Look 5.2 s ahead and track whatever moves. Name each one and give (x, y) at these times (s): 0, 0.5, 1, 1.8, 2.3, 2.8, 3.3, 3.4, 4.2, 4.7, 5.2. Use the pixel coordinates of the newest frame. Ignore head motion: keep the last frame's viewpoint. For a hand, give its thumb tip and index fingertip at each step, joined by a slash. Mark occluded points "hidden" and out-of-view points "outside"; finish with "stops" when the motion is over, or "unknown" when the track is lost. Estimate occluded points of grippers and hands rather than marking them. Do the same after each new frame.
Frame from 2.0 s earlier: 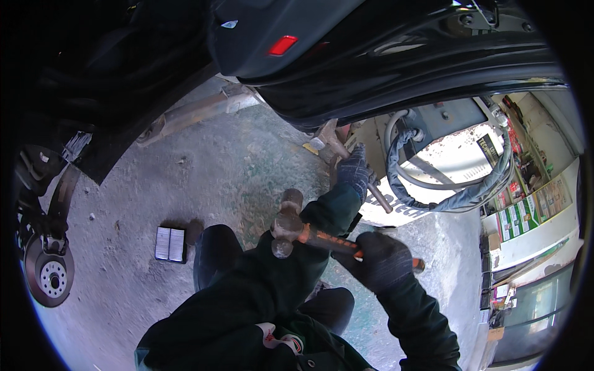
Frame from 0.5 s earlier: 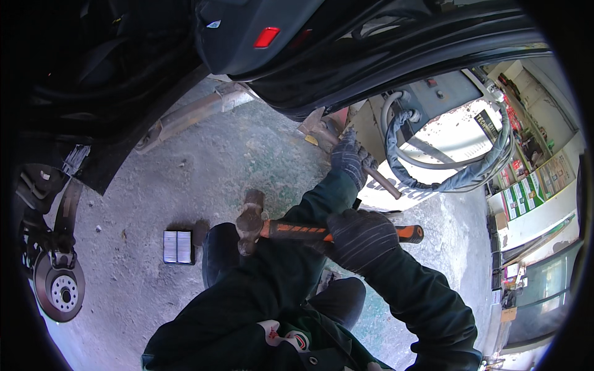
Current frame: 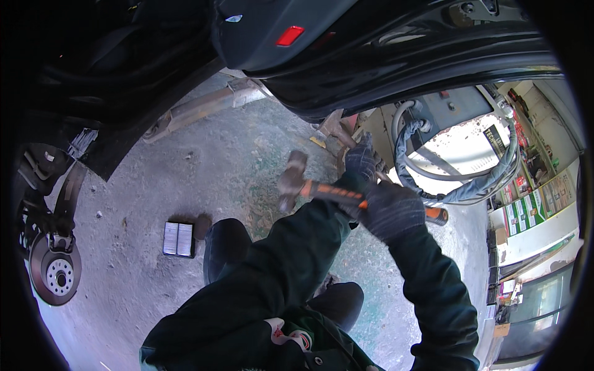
ball-peen hammer with orange and black handle: (343, 196) (357, 178) (337, 232) (358, 178) (356, 191) (321, 226) (338, 204) (353, 182) (334, 237) (364, 250) (315, 266)
all-metal chisel-peen body hammer: (360, 153) (357, 148) (358, 156) (361, 150) (366, 154) (355, 155) (359, 156) (359, 151) (353, 155) (326, 158) (335, 150)
left hand: (364, 134)/(370, 145) (361, 138)/(367, 146) (361, 134)/(367, 144) (367, 137)/(372, 143) (366, 128)/(372, 139) (357, 131)/(362, 140) (357, 128)/(365, 138) (354, 128)/(362, 139) (353, 129)/(361, 142) (333, 137)/(337, 154) (341, 120)/(341, 143)
right hand: (350, 205)/(374, 196) (343, 206)/(364, 195) (342, 246)/(363, 236) (355, 195)/(380, 187) (357, 208)/(373, 204) (324, 242)/(350, 230) (342, 216)/(365, 205) (349, 198)/(373, 187) (339, 250)/(360, 244) (355, 257)/(348, 259) (319, 253)/(312, 264)

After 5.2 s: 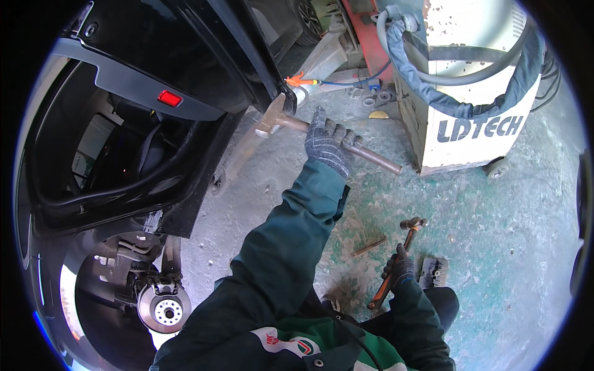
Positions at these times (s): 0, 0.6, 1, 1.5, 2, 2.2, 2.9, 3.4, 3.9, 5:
ball-peen hammer with orange and black handle: (399, 259) (402, 253) (405, 253) (425, 241) (390, 240) (316, 203) (339, 178) (299, 225) (293, 212) (299, 221)
all-metal chisel-peen body hammer: (329, 138) (337, 108) (338, 107) (343, 116) (350, 119) (354, 118) (355, 122) (352, 124) (358, 121) (351, 126)
left hand: (315, 107)/(327, 129) (321, 85)/(335, 92) (324, 84)/(334, 83) (328, 91)/(339, 98) (337, 97)/(344, 92) (349, 103)/(354, 94) (340, 94)/(351, 91) (339, 98)/(352, 95) (344, 101)/(353, 97) (329, 105)/(349, 102)
right hand: (401, 243)/(396, 257) (404, 238)/(400, 253) (406, 239)/(402, 253) (420, 242)/(416, 257) (388, 250)/(409, 241) (329, 220)/(362, 198) (334, 202)/(367, 182) (302, 243)/(333, 225) (298, 237)/(330, 215) (298, 236)/(330, 219)

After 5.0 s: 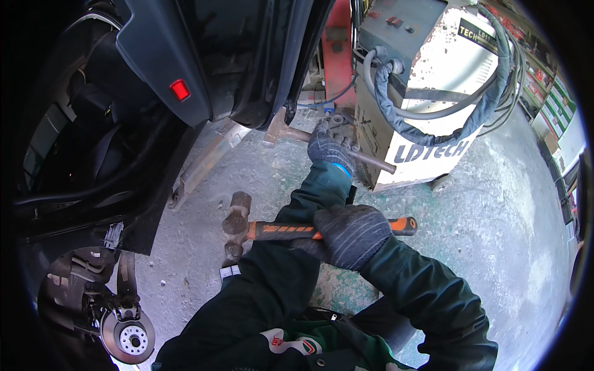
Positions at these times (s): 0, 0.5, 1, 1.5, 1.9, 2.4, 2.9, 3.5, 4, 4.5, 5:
ball-peen hammer with orange and black handle: (301, 231) (319, 187) (312, 216) (302, 230) (313, 197) (268, 266) (301, 226) (293, 216) (305, 220) (333, 165) (324, 198)
left hand: (315, 124)/(328, 122) (317, 130)/(327, 126) (323, 120)/(332, 118) (318, 119)/(332, 121) (318, 124)/(332, 123) (321, 122)/(333, 122) (323, 121)/(332, 126) (325, 119)/(336, 119) (323, 118)/(332, 120) (323, 115)/(328, 114) (319, 120)/(335, 120)
right hand: (302, 245)/(330, 227) (315, 209)/(340, 195) (318, 231)/(343, 212) (309, 245)/(333, 223) (320, 214)/(342, 196) (300, 236)/(316, 221) (305, 239)/(327, 220) (298, 226)/(320, 210) (308, 236)/(336, 218) (327, 192)/(355, 181) (325, 214)/(347, 200)

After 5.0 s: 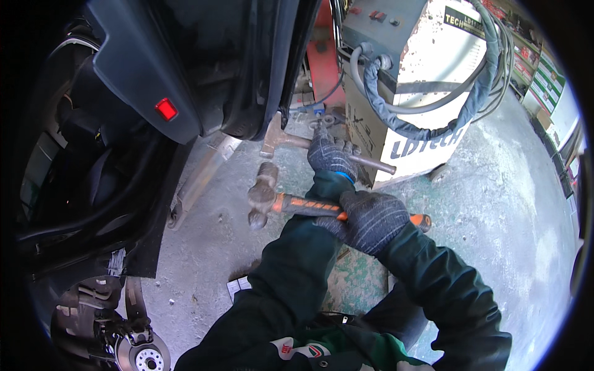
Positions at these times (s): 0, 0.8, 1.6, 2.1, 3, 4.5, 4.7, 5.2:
ball-peen hammer with orange and black handle: (325, 210) (369, 267) (358, 253) (313, 191) (283, 276) (321, 194) (316, 244) (358, 265)
all-metal chisel-peen body hammer: (329, 150) (307, 256) (312, 281) (305, 280) (296, 277) (295, 277) (297, 277) (309, 281)
left hand: (311, 127)/(327, 125) (313, 245)/(314, 258) (306, 265)/(309, 276) (307, 265)/(310, 275) (300, 263)/(304, 272) (297, 262)/(300, 273) (298, 262)/(301, 272) (313, 271)/(313, 277)
right hand: (327, 226)/(348, 209) (361, 271)/(365, 274) (355, 262)/(359, 257) (326, 207)/(332, 187) (312, 255)/(305, 238) (326, 218)/(335, 208) (324, 255)/(337, 246) (348, 274)/(354, 274)

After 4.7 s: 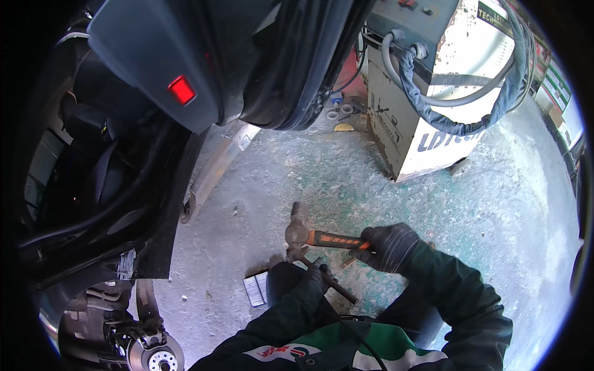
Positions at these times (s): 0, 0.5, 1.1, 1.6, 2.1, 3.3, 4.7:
ball-peen hammer with orange and black handle: (349, 242) (382, 260) (393, 261) (372, 266) (363, 269) (335, 286) (277, 292)
all-metal chisel-peen body hammer: (323, 275) (333, 278) (414, 298) (414, 298) (414, 298) hidden hidden
black car door: (232, 51) (232, 51) (232, 51) outside (87, 89) (81, 231) (81, 231)
left hand: (320, 258)/(324, 269) (335, 266)/(334, 273) (353, 236)/(348, 229) (338, 45)/(312, 22) (154, 183)/(150, 166) (113, 285)/(110, 282) (142, 278)/(131, 262)
right hand: (358, 254)/(370, 243) (372, 270)/(377, 270) (383, 271)/(385, 268) (365, 267)/(366, 262) (353, 271)/(356, 269) (332, 293)/(339, 290) (262, 289)/(267, 293)

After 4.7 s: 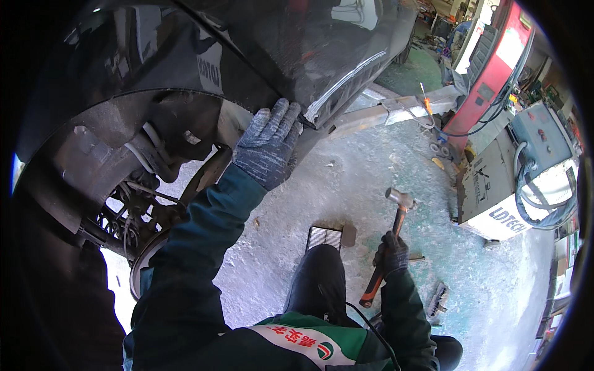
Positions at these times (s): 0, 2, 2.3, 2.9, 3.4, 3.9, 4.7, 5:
ball-peen hammer with orange and black handle: (390, 243) (382, 220) stops
all-metal chisel-peen body hammer: hidden hidden (416, 249) (422, 161) (447, 153) (425, 148) (404, 154) (411, 153)
left hand: (295, 148)/(299, 122) (294, 84)/(288, 69) (295, 97)/(287, 85) (270, 146)/(289, 100) unknown
right hand: (389, 233)/(385, 240) (408, 280)/(408, 286) (413, 242)/(410, 247) (332, 163)/(313, 162) (308, 158)/(302, 155) (323, 151)/(311, 153) (337, 155)/(320, 157) (328, 155)/(315, 160)

